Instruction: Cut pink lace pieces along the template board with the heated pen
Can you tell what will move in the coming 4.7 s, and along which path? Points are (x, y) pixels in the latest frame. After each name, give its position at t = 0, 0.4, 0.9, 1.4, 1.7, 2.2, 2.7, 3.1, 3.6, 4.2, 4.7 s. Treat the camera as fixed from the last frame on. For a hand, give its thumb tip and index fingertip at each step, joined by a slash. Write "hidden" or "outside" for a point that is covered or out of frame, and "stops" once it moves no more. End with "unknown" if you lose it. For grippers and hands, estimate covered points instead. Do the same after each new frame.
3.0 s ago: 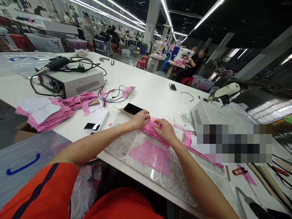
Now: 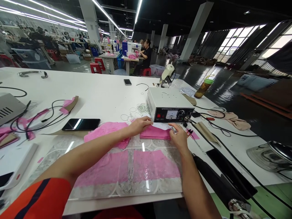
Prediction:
white paper slip: (161, 126) (148, 124) (135, 114) (137, 108) (140, 112) (141, 114) (147, 116) (147, 117) (140, 113) stops
left hand: (151, 124)/(153, 125) (137, 117)/(139, 117) (125, 107)/(123, 107) (130, 102)/(128, 102) (134, 106)/(132, 106) (135, 112)/(133, 109) (146, 117)/(150, 114) (147, 114)/(150, 114) (147, 135)/(148, 134) unknown
right hand: (172, 130)/(167, 124) (162, 129)/(162, 123) (159, 127)/(157, 126) (161, 128)/(158, 128) (161, 129)/(158, 129) (158, 132)/(155, 132) (158, 132)/(154, 132) (161, 131)/(157, 130) (161, 132)/(159, 131) (158, 132)/(157, 131) (167, 141)/(163, 140)

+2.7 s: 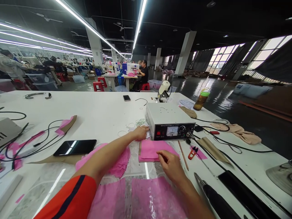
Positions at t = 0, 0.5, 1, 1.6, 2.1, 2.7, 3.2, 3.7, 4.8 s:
white paper slip: (148, 133) (148, 134) (140, 131) stops
plain pink mesh piece: hidden hidden hidden hidden (157, 160) (156, 197) (174, 202) (151, 188) (166, 208)
left hand: (146, 134)/(150, 130) (147, 131)/(150, 131) (148, 156)/(148, 155) unknown
right hand: (159, 154)/(155, 154) (163, 153)/(158, 152) (163, 153)/(160, 152) (159, 153)/(158, 151) (170, 165)/(166, 163) (185, 205)/(177, 199) (186, 207)/(185, 200) (194, 212)/(189, 206) (189, 212)/(190, 207)

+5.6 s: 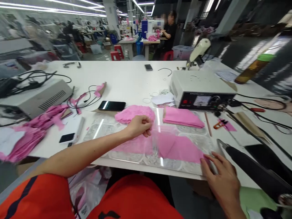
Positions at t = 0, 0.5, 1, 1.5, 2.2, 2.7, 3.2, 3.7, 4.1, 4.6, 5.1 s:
plain pink mesh piece: (179, 148) (182, 148) (182, 148) (182, 148) (182, 148) (173, 144) (172, 148) stops
plain pink mesh piece: (157, 135) (140, 143) (138, 143) (135, 141) (132, 141) stops
left hand: (153, 126)/(152, 127) (125, 136)/(123, 138) (122, 139)/(120, 141) (118, 143)/(116, 145) (112, 144)/(111, 147) (116, 151)/(124, 145) (160, 153)/(164, 153) (158, 154)/(163, 152) (159, 153)/(164, 151) (162, 143)/(160, 142) (160, 142)/(158, 146)
right hand: (203, 159)/(206, 155) (163, 148)/(162, 147) (159, 143)/(159, 145) (152, 133)/(153, 135) (148, 129)/(147, 128) (167, 144)/(165, 146) (163, 135)/(159, 133) (162, 135)/(160, 135) (163, 134)/(161, 136) stops

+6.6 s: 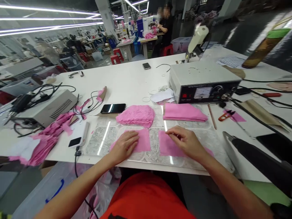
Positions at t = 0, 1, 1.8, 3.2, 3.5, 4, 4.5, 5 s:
plain pink mesh piece: (176, 146) (183, 141) (180, 143) stops
black heated cutting pen: (260, 158) (260, 158) hidden outside outside outside outside outside
left hand: (135, 142)/(141, 139) (167, 147)/(179, 145) (187, 150)/(201, 149) (181, 104)/(190, 99) (190, 129)/(203, 130) (188, 153)/(203, 152) (188, 155)/(201, 152) (188, 156)/(201, 152)
right hand: (168, 134)/(164, 134) (216, 163)/(211, 153) unknown

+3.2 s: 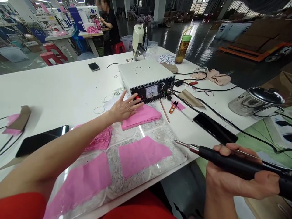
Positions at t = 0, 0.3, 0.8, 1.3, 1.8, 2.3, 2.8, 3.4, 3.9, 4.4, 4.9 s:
black heated cutting pen: (237, 165) (254, 178) (246, 181) (249, 181) (248, 179) (243, 176) (245, 177) (208, 171) (173, 183) (152, 198) (163, 195)
left hand: (136, 110)/(143, 103) (148, 138)/(159, 134) (153, 165)/(165, 156) (153, 167)/(163, 156) (153, 169)/(164, 157) (153, 169)/(164, 157) (153, 167)/(164, 157) (117, 175)/(131, 165) (116, 185)/(129, 174) (121, 191)/(131, 172) (118, 182)/(124, 178)
right hand: (267, 172)/(238, 152) (270, 180)/(241, 159) (250, 178)/(230, 161) (252, 178)/(232, 160) (251, 175)/(231, 159) (243, 173)/(227, 159) (246, 174)/(230, 160) (229, 164)/(213, 151) (177, 172)/(169, 158) (158, 182)/(150, 169) (166, 180)/(159, 167)

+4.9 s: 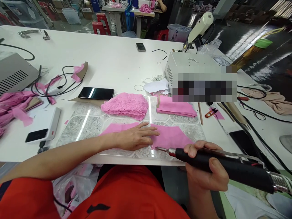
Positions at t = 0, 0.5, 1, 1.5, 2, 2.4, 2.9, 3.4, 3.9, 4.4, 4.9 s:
black heated cutting pen: (218, 165) (230, 170) (285, 194) (283, 193) (259, 185) (240, 179) (216, 171) (209, 168) (208, 167) (205, 167) (192, 166)
left hand: (149, 146)/(152, 147) (152, 146)/(152, 147) (150, 147)/(161, 143) (154, 147)/(164, 141) (151, 145)/(162, 142) (142, 142)/(157, 145) (143, 142)/(158, 146) (143, 142)/(157, 147) (143, 143)/(158, 148) (144, 143)/(158, 143) (127, 151)/(136, 147)
right hand: (212, 159)/(208, 147) (225, 165)/(222, 151) (283, 190)/(282, 178) (276, 186)/(289, 183) unknown

